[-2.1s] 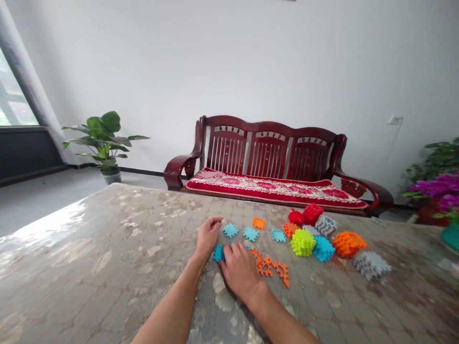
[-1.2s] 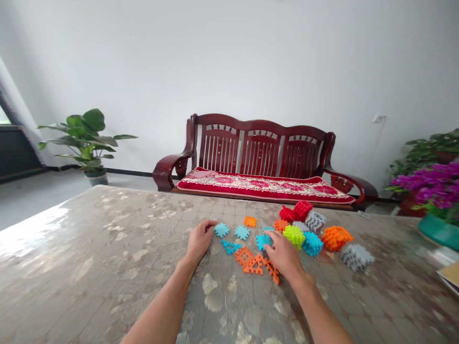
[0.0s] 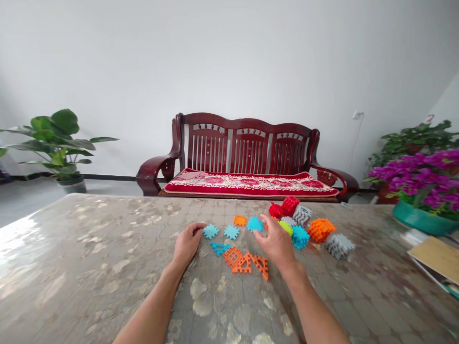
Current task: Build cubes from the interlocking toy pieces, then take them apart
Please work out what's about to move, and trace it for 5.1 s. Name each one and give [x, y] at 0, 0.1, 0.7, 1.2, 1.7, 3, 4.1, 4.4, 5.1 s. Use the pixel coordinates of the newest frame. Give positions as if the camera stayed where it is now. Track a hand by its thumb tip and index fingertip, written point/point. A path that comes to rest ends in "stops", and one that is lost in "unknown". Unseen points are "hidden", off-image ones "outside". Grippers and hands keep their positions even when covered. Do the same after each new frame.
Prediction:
blue square toy piece: [255, 225] [272, 216] [299, 230] stops
light blue toothed toy piece: [254, 228] [254, 228] [254, 228] [254, 228] [254, 228] [241, 235] [244, 236] stops
left hand: [201, 231]/[206, 229] [201, 231]/[207, 229] [201, 231]/[206, 228] [201, 232]/[207, 229] [202, 234]/[208, 228] [206, 238]/[209, 228] stops
right hand: [259, 230]/[261, 215] [274, 221]/[279, 209] [301, 229]/[310, 223] [298, 234]/[305, 226] [274, 224]/[267, 217] [252, 234]/[252, 226] [248, 238]/[247, 228] [246, 242]/[248, 228] [253, 244]/[250, 232]

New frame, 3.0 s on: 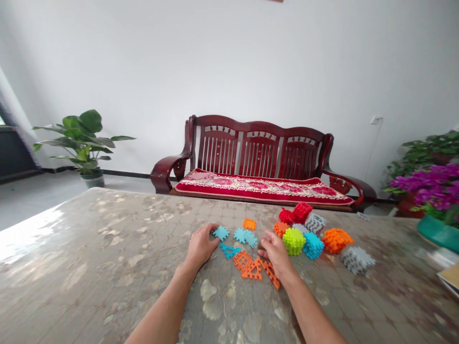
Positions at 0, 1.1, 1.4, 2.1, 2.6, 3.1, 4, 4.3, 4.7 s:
light blue toothed toy piece: [252, 239] [255, 240] [255, 241] [257, 243] [244, 233] [239, 232] [224, 231] stops
right hand: [262, 239]/[261, 230] [258, 243]/[257, 232] [256, 246]/[258, 232] [263, 249]/[259, 236] [251, 238]/[249, 220] [244, 239]/[242, 229] [228, 238]/[229, 229] stops

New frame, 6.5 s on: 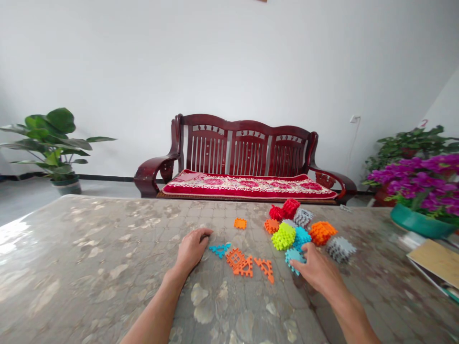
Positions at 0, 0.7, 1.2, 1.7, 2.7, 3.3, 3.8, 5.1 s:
lime green square toy piece: [286, 231] [286, 229] [282, 232] [280, 233] [272, 230] [274, 239] [265, 246] [265, 246]
right hand: [296, 258]/[302, 251] [285, 235]/[287, 216] [278, 237]/[285, 222] [278, 238]/[284, 223] [269, 231]/[272, 225] [289, 224]/[285, 220] [286, 235]/[286, 227] [285, 243]/[289, 242]

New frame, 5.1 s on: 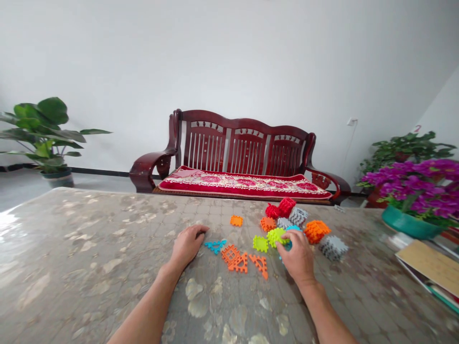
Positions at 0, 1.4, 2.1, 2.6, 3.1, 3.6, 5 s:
lime green square toy piece: [260, 244] [255, 245] [252, 246] [255, 240] [247, 256] [247, 251] [280, 232]
right hand: [280, 240]/[283, 240] [258, 249]/[249, 242] [254, 249]/[248, 242] [256, 242]/[250, 237] [247, 248]/[243, 240] [249, 258]/[241, 240] [252, 240]/[247, 227]

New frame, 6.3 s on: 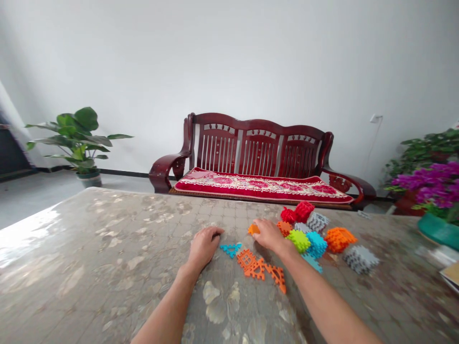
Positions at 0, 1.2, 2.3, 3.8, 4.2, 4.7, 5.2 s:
solid orange square toy piece: [253, 229] [344, 228] [342, 233] stops
orange lattice square toy piece: [246, 259] [246, 259] [246, 259] [243, 254] [247, 253] [245, 252] [249, 250]
right hand: [257, 235]/[253, 226] [345, 230]/[349, 216] [338, 237]/[346, 220] [247, 260]/[245, 251] [257, 236]/[253, 235] [248, 259]/[248, 248] [255, 242]/[254, 235]

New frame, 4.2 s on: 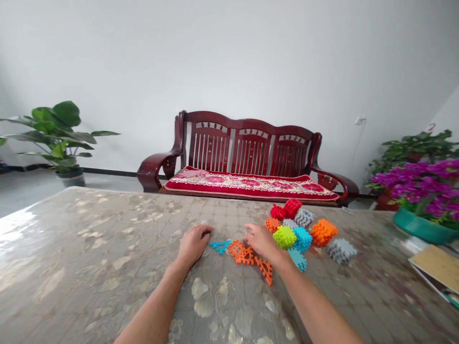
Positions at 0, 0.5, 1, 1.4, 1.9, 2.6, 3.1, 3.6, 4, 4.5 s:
orange lattice square toy piece: [236, 249] [235, 248] [238, 246] [235, 245] [242, 234] [241, 234] [270, 212] [271, 222] stops
right hand: [246, 233]/[242, 232] [237, 255]/[237, 245] [244, 238]/[244, 232] [240, 252]/[238, 242] [251, 236]/[249, 228] [247, 238]/[246, 224] [273, 216]/[278, 202] [277, 218]/[283, 212] [264, 252]/[261, 238] [275, 265]/[263, 252]

